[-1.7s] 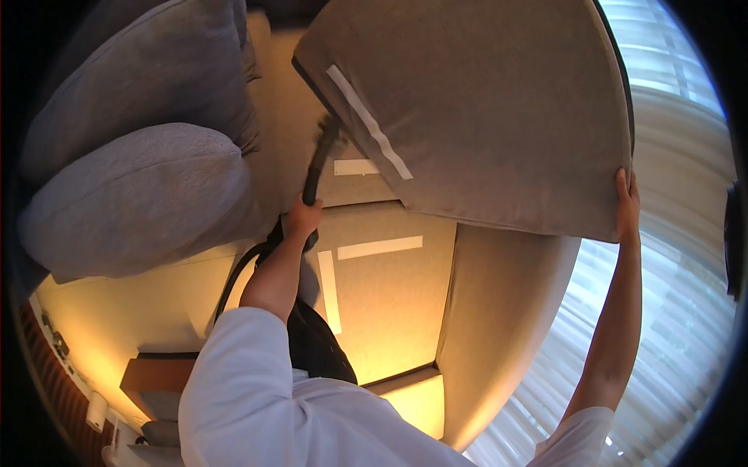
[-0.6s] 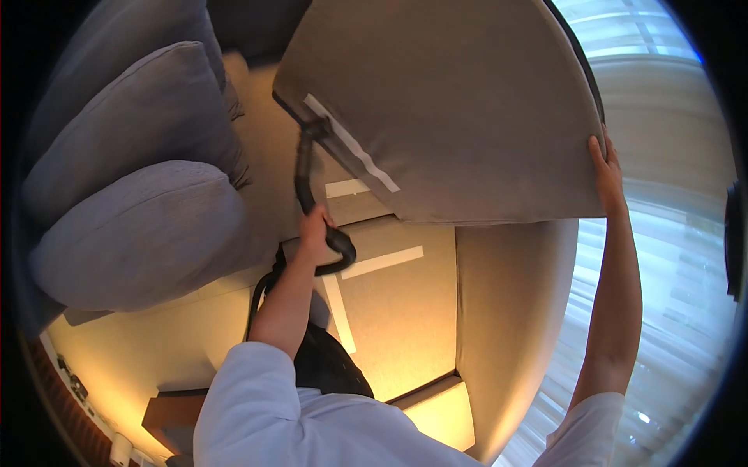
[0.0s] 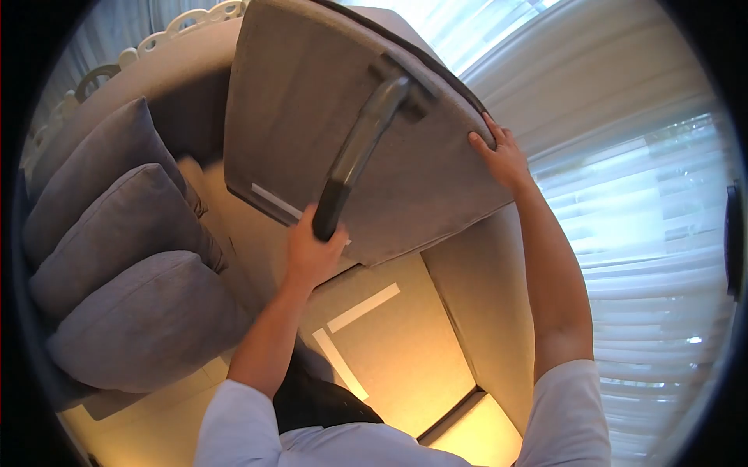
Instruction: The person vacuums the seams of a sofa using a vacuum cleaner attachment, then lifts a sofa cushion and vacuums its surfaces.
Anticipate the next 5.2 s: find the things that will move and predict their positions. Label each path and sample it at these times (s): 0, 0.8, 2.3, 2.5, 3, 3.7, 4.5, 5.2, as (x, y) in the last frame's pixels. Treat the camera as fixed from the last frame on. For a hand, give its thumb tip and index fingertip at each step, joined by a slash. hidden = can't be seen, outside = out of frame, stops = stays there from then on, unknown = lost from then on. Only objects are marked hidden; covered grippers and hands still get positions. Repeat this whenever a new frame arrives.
vacuum cleaner wand with nozzle: (353, 158) (292, 271) (294, 261) (321, 283) (405, 183) (308, 279) (288, 283) (304, 271)
large gray sofa seat cushion: (356, 134) (356, 161) (364, 173) (365, 168) (357, 162) (362, 173) (367, 176) (373, 183)
left hand: (341, 226)/(331, 223) (295, 302)/(289, 300) (315, 275)/(315, 281) (331, 309)/(330, 314) (384, 237)/(374, 231) (307, 310)/(300, 304) (294, 307)/(291, 309) (312, 298)/(311, 303)
right hand: (473, 134)/(490, 113) (473, 130)/(486, 113) (473, 126)/(488, 120) (478, 135)/(489, 114) (485, 139)/(487, 120) (489, 130)/(488, 125) (493, 123)/(494, 122) (493, 125)/(497, 121)

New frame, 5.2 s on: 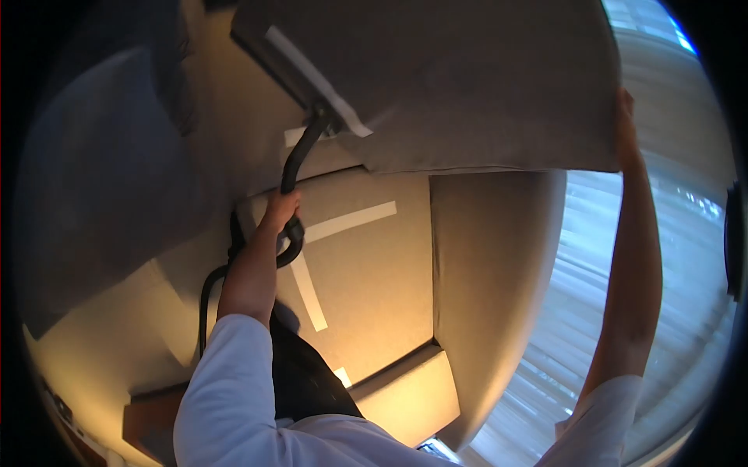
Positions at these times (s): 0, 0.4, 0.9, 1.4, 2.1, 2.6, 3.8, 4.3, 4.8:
vacuum cleaner wand with nozzle: (297, 154) (421, 185) (386, 122) (464, 94) (363, 151) (310, 167) (562, 181) (557, 203) (518, 187)
large gray sofa seat cushion: (438, 70) (482, 21) (502, 37) (478, 52) (449, 76) (446, 83) (489, 64) (478, 58) (466, 74)
left hand: (297, 193)/(294, 200) (372, 248)/(366, 229) (360, 181)/(354, 182) (436, 155)/(427, 157) (343, 188)/(338, 188) (292, 201)/(287, 202) (523, 224)/(510, 219) (508, 230)/(504, 208) (469, 209)/(472, 192)
right hand: (621, 85)/(612, 85) (631, 124)/(624, 112) (635, 122)/(625, 108) (627, 111)/(616, 101) (624, 114)/(613, 107) (626, 117)/(618, 111) (645, 131)/(621, 110) (624, 114)/(620, 103) (625, 116)/(617, 104)

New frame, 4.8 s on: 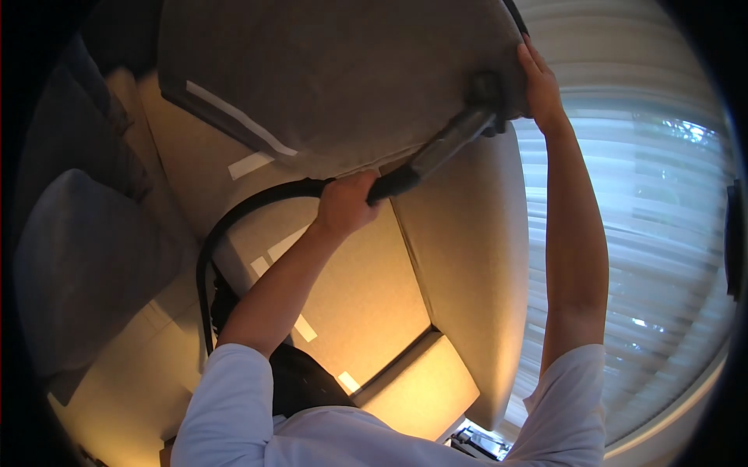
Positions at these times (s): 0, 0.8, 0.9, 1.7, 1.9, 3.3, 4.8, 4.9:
vacuum cleaner wand with nozzle: (425, 161) (352, 180) (310, 205) (287, 212) (280, 224) (276, 208) (183, 377) (181, 382)
large gray sofa seat cushion: (339, 70) (343, 80) (346, 80) (358, 88) (360, 81) (359, 86) (285, 150) (214, 203)
left hand: (380, 197)/(376, 180) (334, 223)/(326, 215) (302, 242)/(295, 232) (279, 240)/(273, 234) (269, 255)/(263, 247) (265, 231)/(259, 222) (211, 421)/(198, 416) (210, 427)/(196, 421)
right hand: (522, 44)/(519, 37) (513, 33)/(511, 33) (514, 34)/(511, 35) (517, 44)/(515, 47) (518, 45)/(517, 48) (517, 45)/(521, 46) (429, 193)/(503, 83) (480, 274)/(552, 143)

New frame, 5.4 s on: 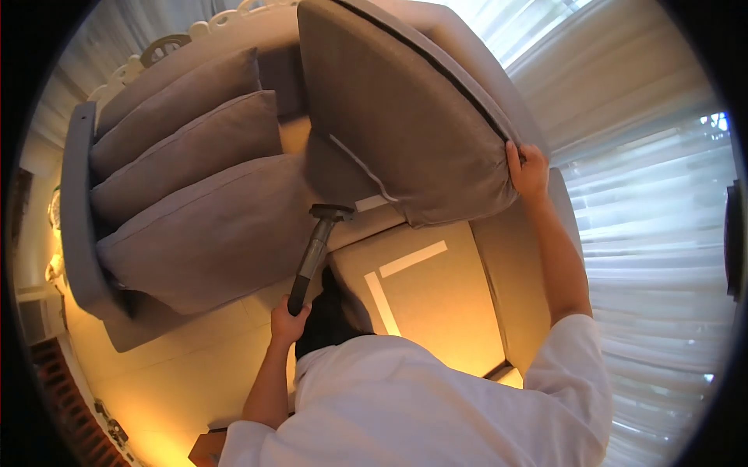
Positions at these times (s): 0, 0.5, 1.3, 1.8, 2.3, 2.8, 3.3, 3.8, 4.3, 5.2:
vacuum cleaner wand with nozzle: (310, 263) (244, 246) (273, 230) (331, 240) (385, 227) (376, 261) (339, 323) (353, 297) (362, 308) (357, 323)
large gray sofa seat cushion: (403, 128) (453, 133) (461, 245) (445, 250) (407, 199) (401, 203) (413, 200) (423, 208) (419, 210) (453, 207)
left hand: (308, 304)/(297, 303) (257, 302)/(250, 301) (281, 328)/(283, 312) (353, 319)/(323, 309) (395, 328)/(348, 306) (380, 328)/(355, 319) (347, 392)/(326, 386) (345, 366)/(332, 355) (355, 375)/(341, 368) (337, 400)/(329, 395)
right hand: (503, 148)/(513, 153) outside (457, 118)/(440, 28) (460, 36)/(419, 20) (458, 14)/outside (456, 5)/outside (482, 4)/outside (497, 16)/(474, 4) (485, 14)/outside (458, 132)/(455, 123)

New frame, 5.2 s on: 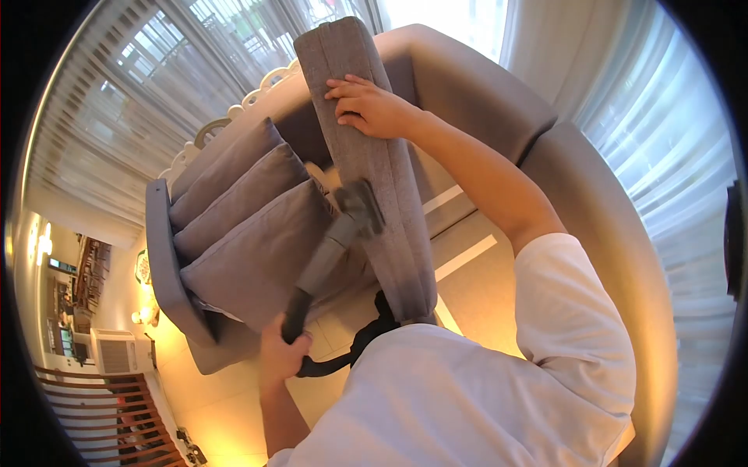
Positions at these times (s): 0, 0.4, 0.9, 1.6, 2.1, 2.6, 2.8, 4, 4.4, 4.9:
vacuum cleaner wand with nozzle: (319, 269) (322, 235) (330, 246) (334, 258) (275, 123) (382, 284) (312, 201) (305, 155) (347, 272) (307, 273)
large gray sofa seat cushion: (374, 169) (376, 167) (375, 167) (383, 169) (369, 170) (386, 165) (378, 173) (385, 174) (385, 169) (357, 166)
left hand: (305, 331)/(301, 328) (325, 293)/(319, 294) (329, 303)/(322, 303) (327, 316)/(321, 313) (281, 187)/(280, 188) (350, 333)/(339, 314) (308, 268)/(301, 272) (321, 213)/(316, 209) (343, 322)/(336, 315) (317, 318)/(310, 313)
right hand: (344, 119)/(343, 115) (363, 130)/(361, 128) (381, 160)/(379, 158) (365, 93)/(357, 75) (350, 27)/(331, 14) (348, 30)/(347, 14) (334, 58)/(340, 21) (338, 35)/(349, 26) (334, 42)/(347, 4) (333, 37)/(375, 8)

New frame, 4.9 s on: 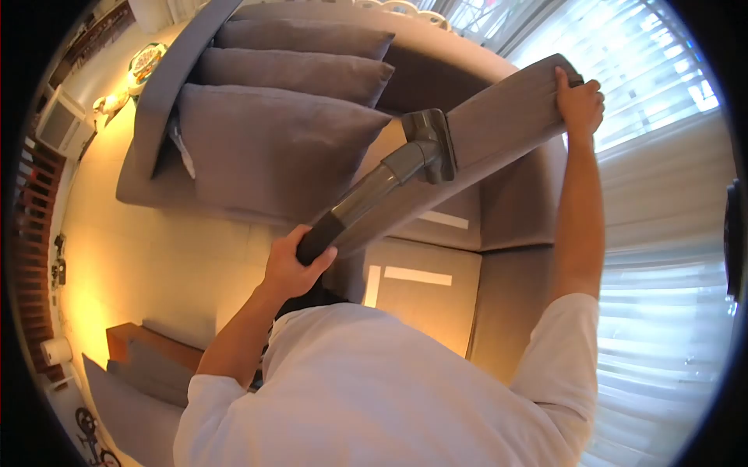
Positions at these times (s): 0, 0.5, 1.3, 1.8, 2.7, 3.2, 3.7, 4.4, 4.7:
vacuum cleaner wand with nozzle: (356, 202) (395, 181) (412, 195) (422, 198) (429, 188) (441, 214) (452, 220) (446, 195) (451, 203)
large gray sofa seat cushion: (456, 152) (465, 140) (484, 142) (489, 145) (490, 142) (496, 159) (480, 177) (508, 150) (529, 161)
left hand: (333, 253)/(321, 240) (366, 230)/(354, 227) (376, 232)/(371, 209) (389, 240)/(381, 224) (383, 234)/(375, 210) (393, 248)/(388, 228) (403, 264)/(399, 244) (415, 240)/(402, 216) (418, 248)/(401, 222)
right hand: (557, 68)/(593, 88) (461, 162)/(467, 107) (448, 202)/(431, 153) (435, 193)/(434, 185) (474, 189)/(485, 143) (487, 218)/(487, 158) (467, 212)/(470, 198) (465, 200)/(461, 176) (597, 114)/(618, 100)

